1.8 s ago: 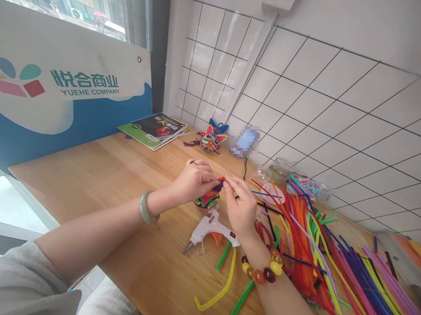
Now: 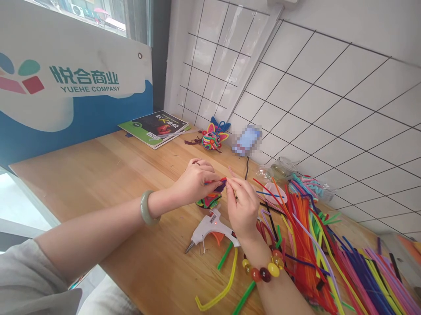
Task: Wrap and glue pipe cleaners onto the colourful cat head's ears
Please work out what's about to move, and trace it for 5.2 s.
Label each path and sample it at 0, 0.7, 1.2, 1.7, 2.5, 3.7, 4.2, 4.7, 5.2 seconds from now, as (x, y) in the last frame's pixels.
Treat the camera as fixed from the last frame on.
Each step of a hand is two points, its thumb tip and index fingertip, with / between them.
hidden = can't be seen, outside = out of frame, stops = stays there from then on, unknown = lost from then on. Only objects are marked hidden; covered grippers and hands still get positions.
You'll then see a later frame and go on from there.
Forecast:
colourful pipe-cleaner cat head with purple ears: (209, 197) (209, 197) (209, 197) (209, 195) (207, 195) (208, 194) (208, 192) (204, 183) (204, 182)
red pipe cleaner: (223, 179) (224, 179) (224, 180) (225, 178) (221, 179) (221, 179) (220, 176) (209, 159) (208, 159)
bent yellow pipe cleaner: (224, 293) (224, 293) (224, 293) (224, 293) (224, 293) (224, 293) (224, 293) (224, 293) (237, 283)
left hand: (222, 182)/(221, 187) (223, 182)/(221, 186) (224, 186)/(220, 188) (222, 181)/(222, 183) (218, 179)/(216, 183) (215, 186)/(221, 176) (215, 183)/(221, 177) (207, 170)/(209, 168) (206, 170)/(208, 167)
right hand: (230, 187)/(225, 181) (226, 186)/(226, 179) (227, 184)/(225, 181) (227, 186)/(225, 180) (225, 187)/(223, 174) (230, 183)/(227, 174) (230, 183)/(229, 171) (218, 216)/(221, 216) (224, 238)/(226, 235)

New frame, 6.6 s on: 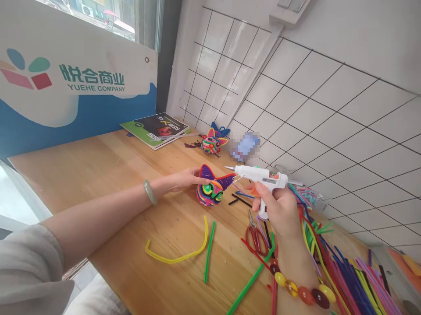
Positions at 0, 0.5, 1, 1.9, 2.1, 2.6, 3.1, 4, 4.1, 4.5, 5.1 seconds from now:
white hot glue gun: (261, 179) (258, 187) (259, 187) (255, 185) (253, 185) (248, 184) (246, 183) stops
red pipe cleaner: (226, 176) (223, 173) (225, 172) (219, 168) (222, 170) stops
left hand: (212, 182)/(215, 179) (208, 182)/(211, 160) (209, 182)/(224, 173) (212, 175)/(216, 169) (214, 178)/(219, 168) stops
right hand: (257, 183)/(253, 183) (256, 192)/(255, 192) (255, 193)/(255, 201) (249, 192)/(249, 188) (248, 193)/(248, 188) (244, 193)/(246, 184) stops

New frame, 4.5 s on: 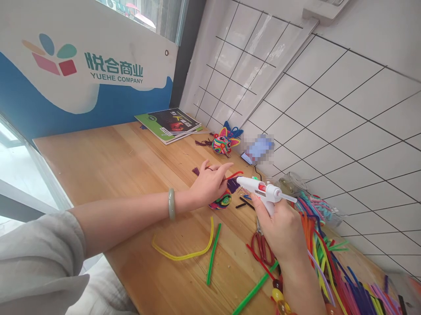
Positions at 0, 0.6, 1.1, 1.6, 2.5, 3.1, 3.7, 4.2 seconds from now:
white hot glue gun: (261, 189) (261, 188) hidden hidden (249, 232) (244, 235) stops
red pipe cleaner: (235, 174) (235, 174) (235, 174) (234, 174) (236, 175) (242, 183) (241, 187) (241, 188)
left hand: (223, 181)/(233, 167) (222, 181)/(233, 167) (222, 181)/(233, 166) (222, 181)/(232, 170) (222, 182)/(233, 170) (226, 186)/(241, 174) (234, 189)/(238, 187) (232, 188)/(240, 184)

